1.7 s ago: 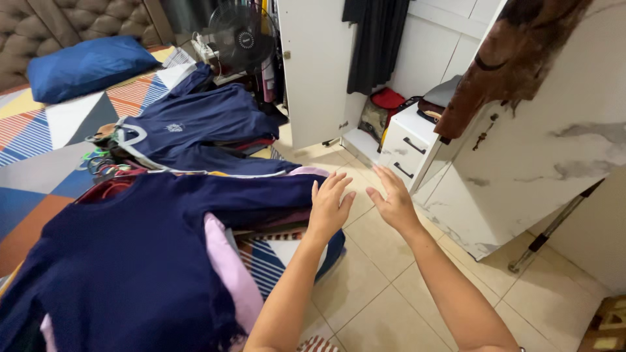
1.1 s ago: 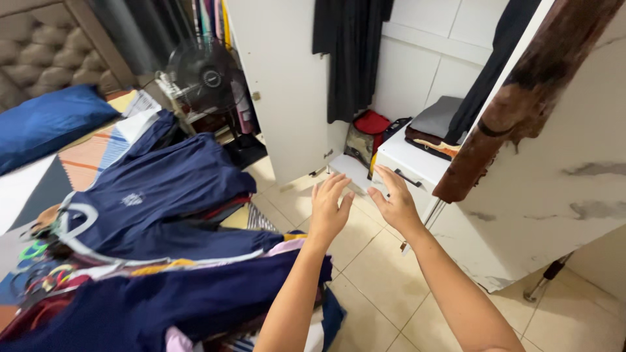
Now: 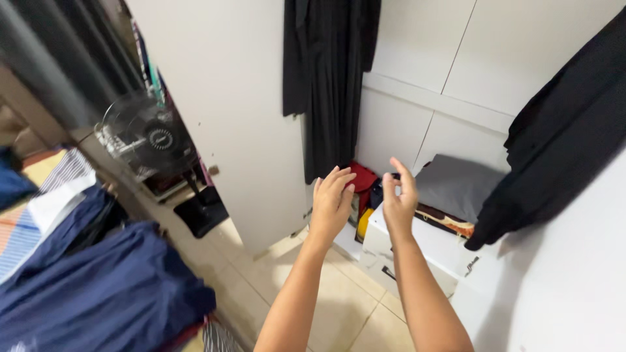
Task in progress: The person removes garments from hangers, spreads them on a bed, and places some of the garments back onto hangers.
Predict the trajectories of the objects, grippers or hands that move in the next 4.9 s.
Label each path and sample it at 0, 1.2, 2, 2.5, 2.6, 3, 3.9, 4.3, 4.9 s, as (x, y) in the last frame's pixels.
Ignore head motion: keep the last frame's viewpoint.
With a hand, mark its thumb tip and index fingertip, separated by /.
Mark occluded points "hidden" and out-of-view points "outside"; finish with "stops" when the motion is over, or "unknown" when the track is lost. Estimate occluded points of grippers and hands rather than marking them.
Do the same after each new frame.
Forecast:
black hooded jacket with red hanger: (562, 132) (562, 132) outside outside outside outside (431, 117) (351, 127) (253, 172)
left hand: (351, 186)/(353, 175) (538, 46)/(552, 37) outside outside outside outside (399, 29)/(398, 18) (297, 65)/(294, 52) (209, 146)/(198, 137)
right hand: (386, 173)/(393, 158) (572, 22)/outside outside outside outside outside (507, 62)/(512, 66) (395, 68)/(400, 69) (270, 113)/(274, 116)

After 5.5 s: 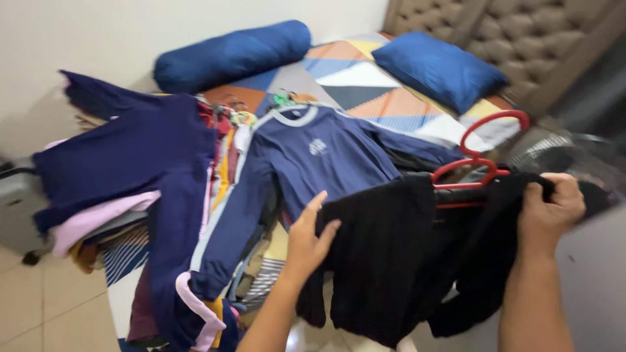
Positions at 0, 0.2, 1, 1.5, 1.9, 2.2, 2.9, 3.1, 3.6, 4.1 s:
black hooded jacket with red hanger: (416, 254) (414, 232) (326, 106) (322, 147) (326, 158) (328, 161) (317, 153) (317, 152) (316, 146) (317, 146)
left hand: (337, 220)/(321, 192) (320, 217)/(317, 194) (264, 88)/(266, 76) (273, 150)/(265, 136) (269, 169)/(252, 143) (246, 203)/(229, 198) (237, 205)/(212, 202) (223, 217)/(216, 215) (216, 202)/(222, 209) (222, 220)/(221, 223)
right hand: (535, 190)/(536, 190) (518, 150)/(520, 148) (342, 30)/(346, 29) (304, 121)/(307, 99) (302, 123)/(307, 108) (274, 185)/(261, 169) (282, 170)/(274, 163) (282, 169)/(276, 165) (248, 212)/(255, 209) (256, 188)/(255, 191)

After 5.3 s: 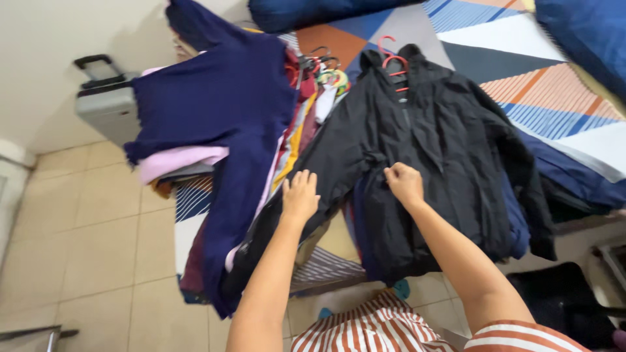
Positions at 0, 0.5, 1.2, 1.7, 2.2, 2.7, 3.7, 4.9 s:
black hooded jacket with red hanger: (416, 156) (434, 178) (451, 178) (489, 152) (510, 140) (510, 140) (464, 163) (447, 163)
left hand: (318, 198)/(312, 174) (414, 220)/(407, 215) (525, 178)/(528, 171) (540, 154)/(533, 152) (526, 179)/(525, 160) (471, 134)/(469, 126) (421, 149)/(415, 147) (458, 247)/(441, 213)
right hand: (384, 171)/(389, 177) (461, 203)/(466, 202) (570, 234)/(581, 228) outside (590, 225)/(621, 209) (532, 153)/(542, 139) (462, 176)/(464, 170) (459, 229)/(463, 213)

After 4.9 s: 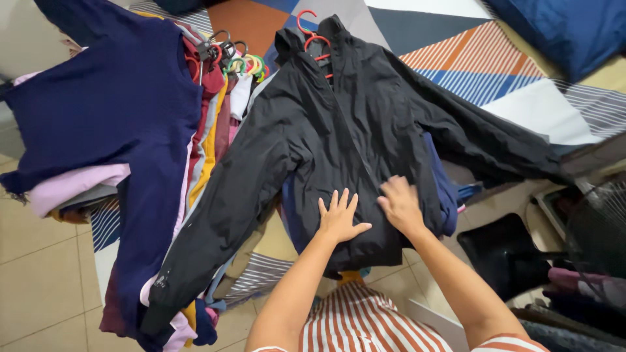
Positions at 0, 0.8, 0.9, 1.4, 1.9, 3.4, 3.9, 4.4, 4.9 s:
left hand: (369, 227)/(354, 194) (359, 250)/(352, 213) (358, 250)/(353, 215) (359, 251)/(354, 226) (404, 263)/(414, 252) unknown
right hand: (375, 205)/(378, 188) (380, 219)/(393, 194) (373, 224)/(385, 202) (378, 247)/(397, 221) (417, 295)/(458, 279) unknown

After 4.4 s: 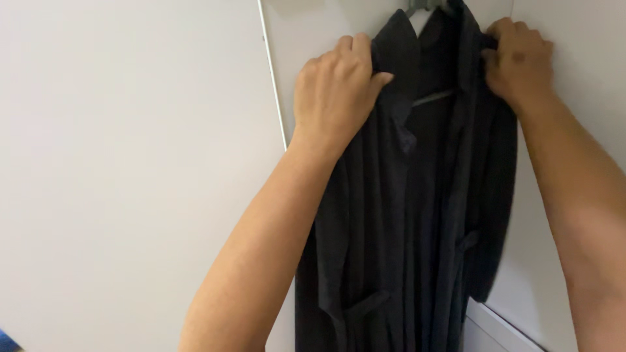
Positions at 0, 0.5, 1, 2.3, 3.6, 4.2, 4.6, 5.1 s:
long dark gray cardigan with gray hanger: (411, 196) (402, 199) (355, 259) outside hidden hidden hidden hidden
left hand: (385, 77)/(356, 66) (357, 74)/(334, 70) (276, 161)/(250, 151) unknown
right hand: (489, 53)/(495, 40) (499, 52)/(494, 36) (450, 113)/(446, 109) outside outside unknown

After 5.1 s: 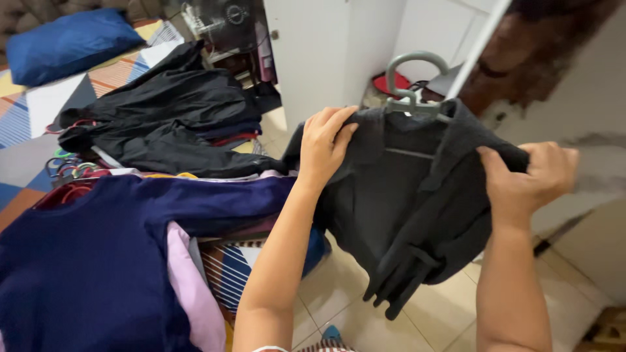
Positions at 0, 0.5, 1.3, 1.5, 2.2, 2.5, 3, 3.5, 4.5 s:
long dark gray cardigan with gray hanger: (406, 200) (480, 261) (358, 282) (327, 281) (258, 282) (199, 335) (107, 239) (97, 162) (156, 245)
left hand: (354, 125)/(353, 108) (428, 207)/(396, 179) (314, 247)/(263, 227) (252, 249)/(233, 243) outside outside outside outside (53, 254)/(46, 252)
right hand: (488, 158)/(513, 170) (586, 205)/(621, 227) (427, 197)/(451, 206) (399, 199)/(426, 208) (314, 205)/(331, 206) (272, 197)/(285, 199) (172, 48)/(191, 45) (105, 19)/(119, 15) (148, 163)/(152, 152)

